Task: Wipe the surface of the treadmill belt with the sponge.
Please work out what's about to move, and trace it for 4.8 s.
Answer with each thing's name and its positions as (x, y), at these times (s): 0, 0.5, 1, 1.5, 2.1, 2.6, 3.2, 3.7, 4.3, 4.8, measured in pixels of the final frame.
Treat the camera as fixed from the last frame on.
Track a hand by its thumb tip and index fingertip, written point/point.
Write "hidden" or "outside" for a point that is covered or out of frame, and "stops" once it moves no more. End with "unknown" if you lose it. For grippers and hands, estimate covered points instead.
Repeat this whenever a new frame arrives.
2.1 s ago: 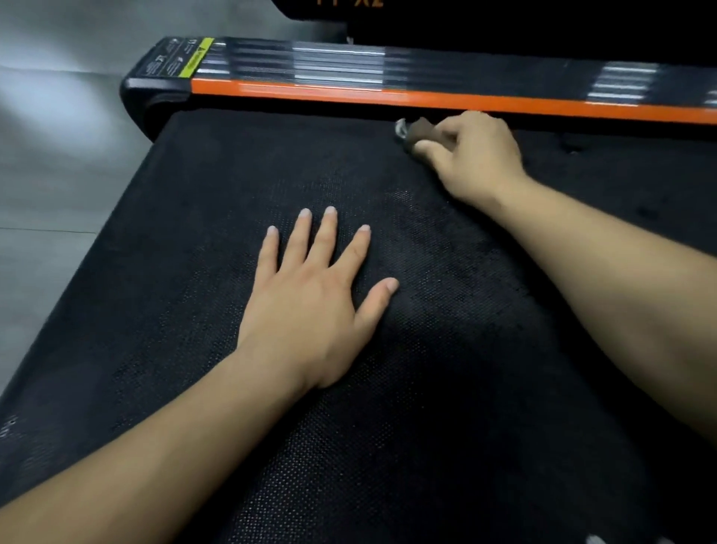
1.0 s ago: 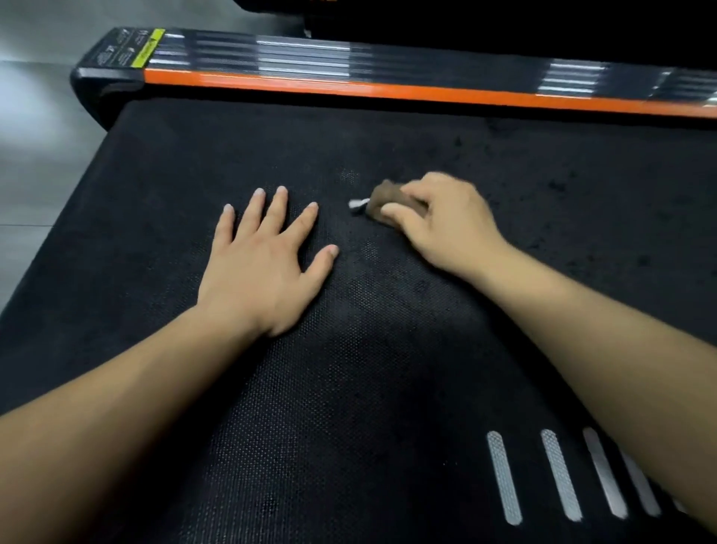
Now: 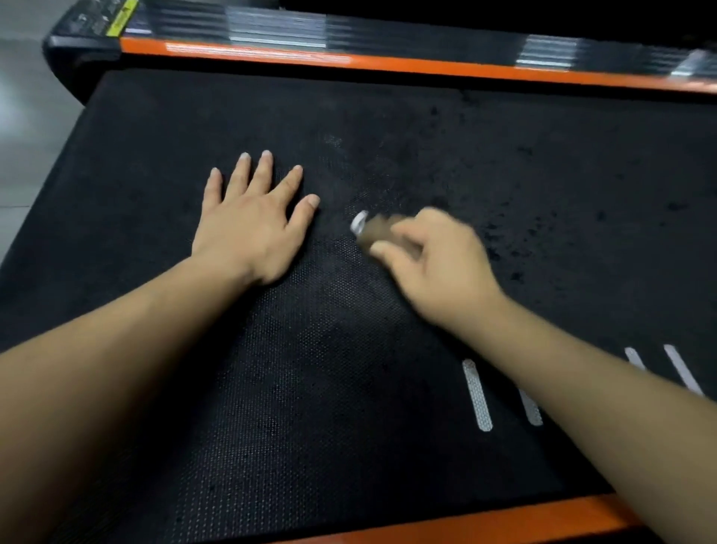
brown sponge with white tag: (384, 233) (374, 352) (465, 287) (427, 271) (454, 180) (413, 192) (435, 128) (406, 113) (416, 81) (422, 102)
left hand: (311, 194)/(294, 161) (309, 198)/(290, 166) (338, 206)/(321, 185) (345, 209)/(321, 173) (342, 209)/(323, 174) (345, 209)/(331, 172) (372, 201)/(341, 159) (376, 200)/(341, 158) (376, 200)/(343, 157) (386, 201)/(358, 158)
right hand: (375, 242)/(392, 256) (364, 375)/(377, 365) (450, 301)/(449, 296) (421, 282)/(423, 276) (441, 181)/(452, 191) (404, 206)/(425, 216) (424, 133)/(437, 136) (400, 122)/(407, 122) (410, 82)/(424, 92) (416, 111)/(429, 119)

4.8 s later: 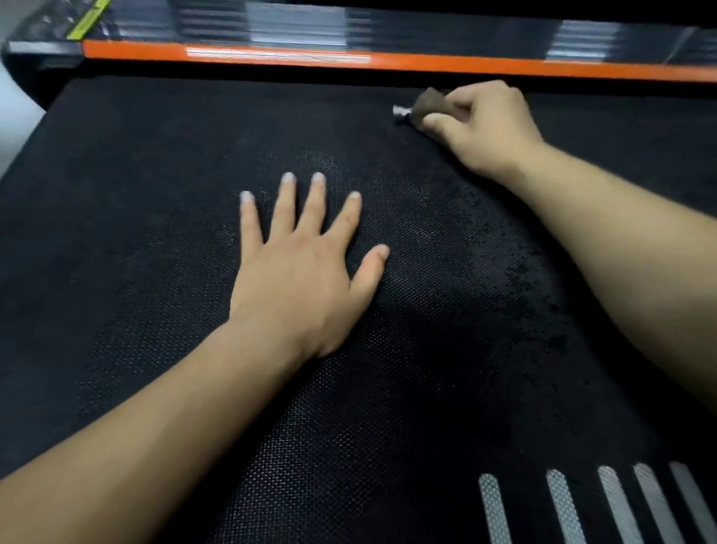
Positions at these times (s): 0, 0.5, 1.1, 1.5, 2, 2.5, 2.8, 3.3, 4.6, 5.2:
brown sponge with white tag: (434, 109) (492, 110) (463, 219) (468, 250) (519, 271) (506, 513) (586, 376) (503, 403) (508, 180) (446, 137)
left hand: (381, 242)/(350, 182) (387, 248)/(356, 187) (385, 245)/(357, 189) (371, 242)/(354, 190) (370, 243)/(351, 193) (365, 242)/(344, 215) (410, 256)/(390, 220) (410, 259)/(391, 212) (414, 227)/(388, 180) (455, 242)/(423, 184)
right hand: (426, 120)/(442, 129) (485, 112)/(499, 122) (452, 231)/(469, 237) (458, 257)/(475, 264) (506, 275)/(514, 281) outside/(482, 526) (565, 395)/(539, 369) (502, 426)/(487, 399) (495, 185)/(501, 185) (440, 145)/(448, 153)

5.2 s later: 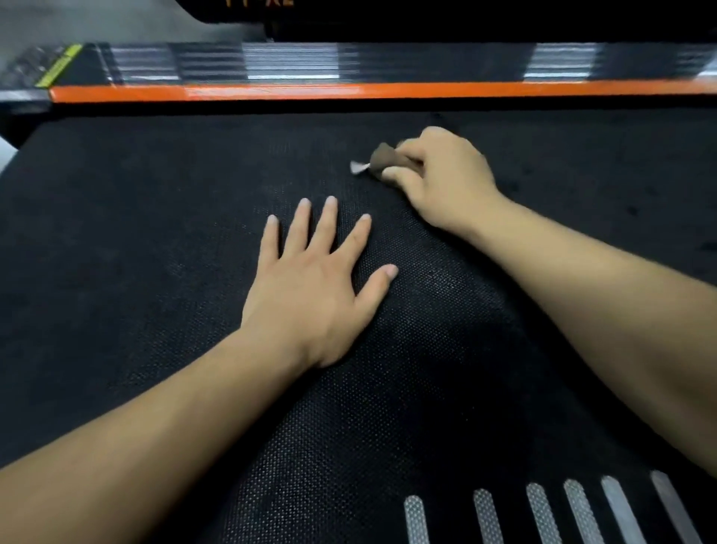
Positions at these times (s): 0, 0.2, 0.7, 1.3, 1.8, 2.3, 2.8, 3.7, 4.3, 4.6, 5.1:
brown sponge with white tag: (391, 160) (466, 105) (460, 108) (506, 134) (461, 212) (494, 281) (562, 286) (585, 479) (582, 292) (554, 293) (546, 165)
left hand: (391, 263)/(366, 206) (389, 263)/(366, 208) (398, 258)/(367, 205) (400, 262)/(367, 209) (399, 261)/(366, 211) (391, 261)/(363, 212) (392, 262)/(366, 216) (443, 273)/(420, 235) (462, 277)/(434, 225) (463, 275)/(435, 223) (480, 280)/(435, 229)
right hand: (384, 168)/(396, 175) (457, 109)/(472, 111) (447, 118)/(462, 123) (495, 139)/(509, 149) (453, 223)/(460, 227) (481, 303)/(487, 293) (544, 287)/(559, 298) (582, 512)/(564, 496) (572, 301)/(555, 287) (544, 310)/(531, 299) (539, 169)/(544, 172)

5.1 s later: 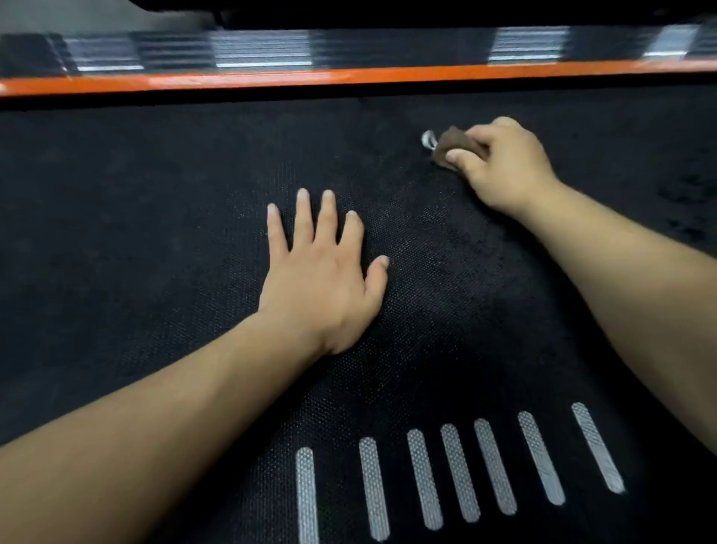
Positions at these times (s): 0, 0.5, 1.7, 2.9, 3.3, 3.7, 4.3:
brown sponge with white tag: (455, 146) (420, 140) (478, 111) (551, 222) (560, 303) (611, 338) (633, 301)
left hand: (383, 255)/(351, 210) (391, 255)/(366, 201) (393, 256)/(367, 199) (421, 303)/(397, 247) (417, 311)/(394, 253) (423, 309)/(399, 259) (487, 227)/(468, 194)
right hand: (446, 150)/(456, 153) (410, 153)/(418, 149) (467, 122)/(477, 123) (539, 226)/(540, 222) (550, 308)/(573, 326) (590, 345)/(610, 360) (631, 328)/(603, 311)

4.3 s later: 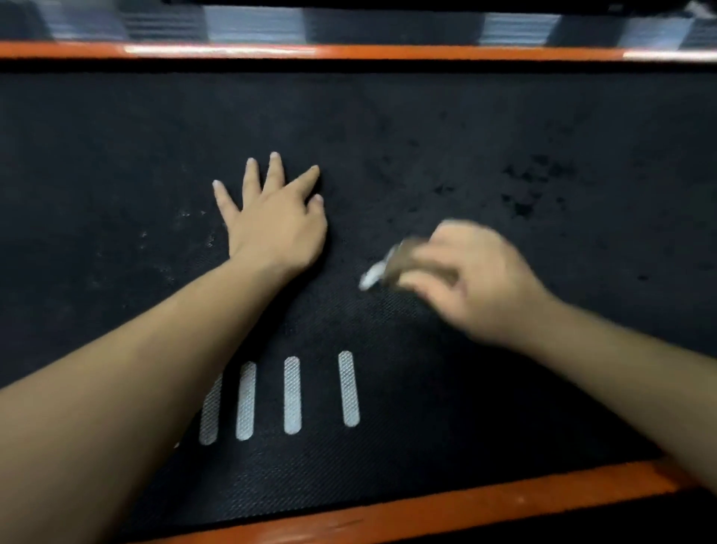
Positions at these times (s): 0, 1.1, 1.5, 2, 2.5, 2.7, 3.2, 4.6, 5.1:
brown sponge with white tag: (412, 260) (390, 172) (386, 132) (404, 72) (377, 92) (435, 67) (430, 120) (477, 204) (475, 341)
left hand: (316, 194)/(312, 164) (340, 194)/(321, 156) (339, 192)/(320, 157) (363, 190)/(322, 162) (369, 191)/(341, 151) (382, 201)/(359, 161) (382, 200)/(358, 161) (380, 205)/(354, 168) (379, 203)/(352, 167)
right hand: (397, 282)/(398, 272) (380, 189)/(387, 191) (377, 147)/(383, 148) (399, 73)/(412, 81) (376, 97)/(385, 98) (430, 69)/(442, 74) (423, 129)/(428, 130) (468, 211)/(472, 208) (465, 370)/(462, 357)

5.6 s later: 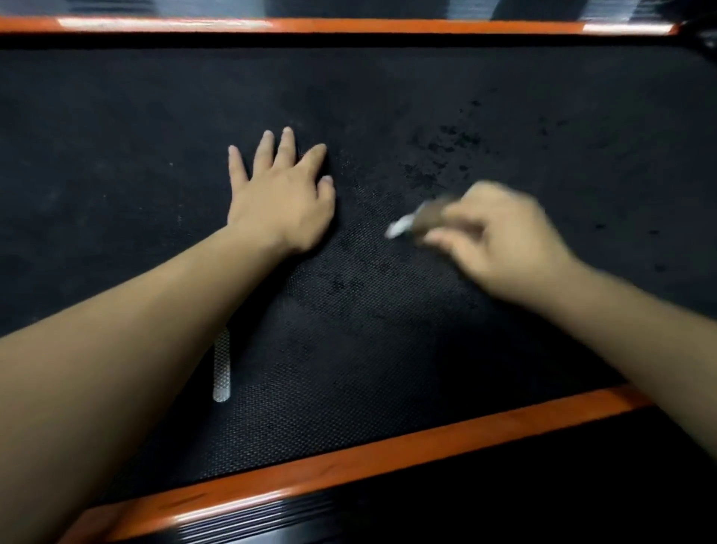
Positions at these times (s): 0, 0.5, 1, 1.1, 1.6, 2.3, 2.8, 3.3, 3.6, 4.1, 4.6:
brown sponge with white tag: (437, 218) (438, 154) (398, 192) (406, 173) (422, 89) (409, 55) (380, 48) (418, 75) (413, 98) (429, 155) (472, 136)
left hand: (328, 175)/(319, 145) (330, 177)/(318, 143) (325, 175)/(318, 138) (322, 172)/(311, 130) (334, 156)/(317, 129) (351, 155)/(326, 123) (352, 154)/(328, 120) (352, 153)/(325, 121) (353, 157)/(325, 126) (351, 159)/(323, 129) (358, 173)/(347, 147)
right hand: (423, 233)/(422, 229) (427, 158)/(433, 159) (394, 202)/(397, 201) (396, 187)/(390, 182) (414, 92)/(422, 95) (397, 62)/(407, 66) (377, 56)/(386, 58) (410, 87)/(415, 88) (410, 110)/(414, 113) (418, 169)/(414, 163) (459, 141)/(461, 137)

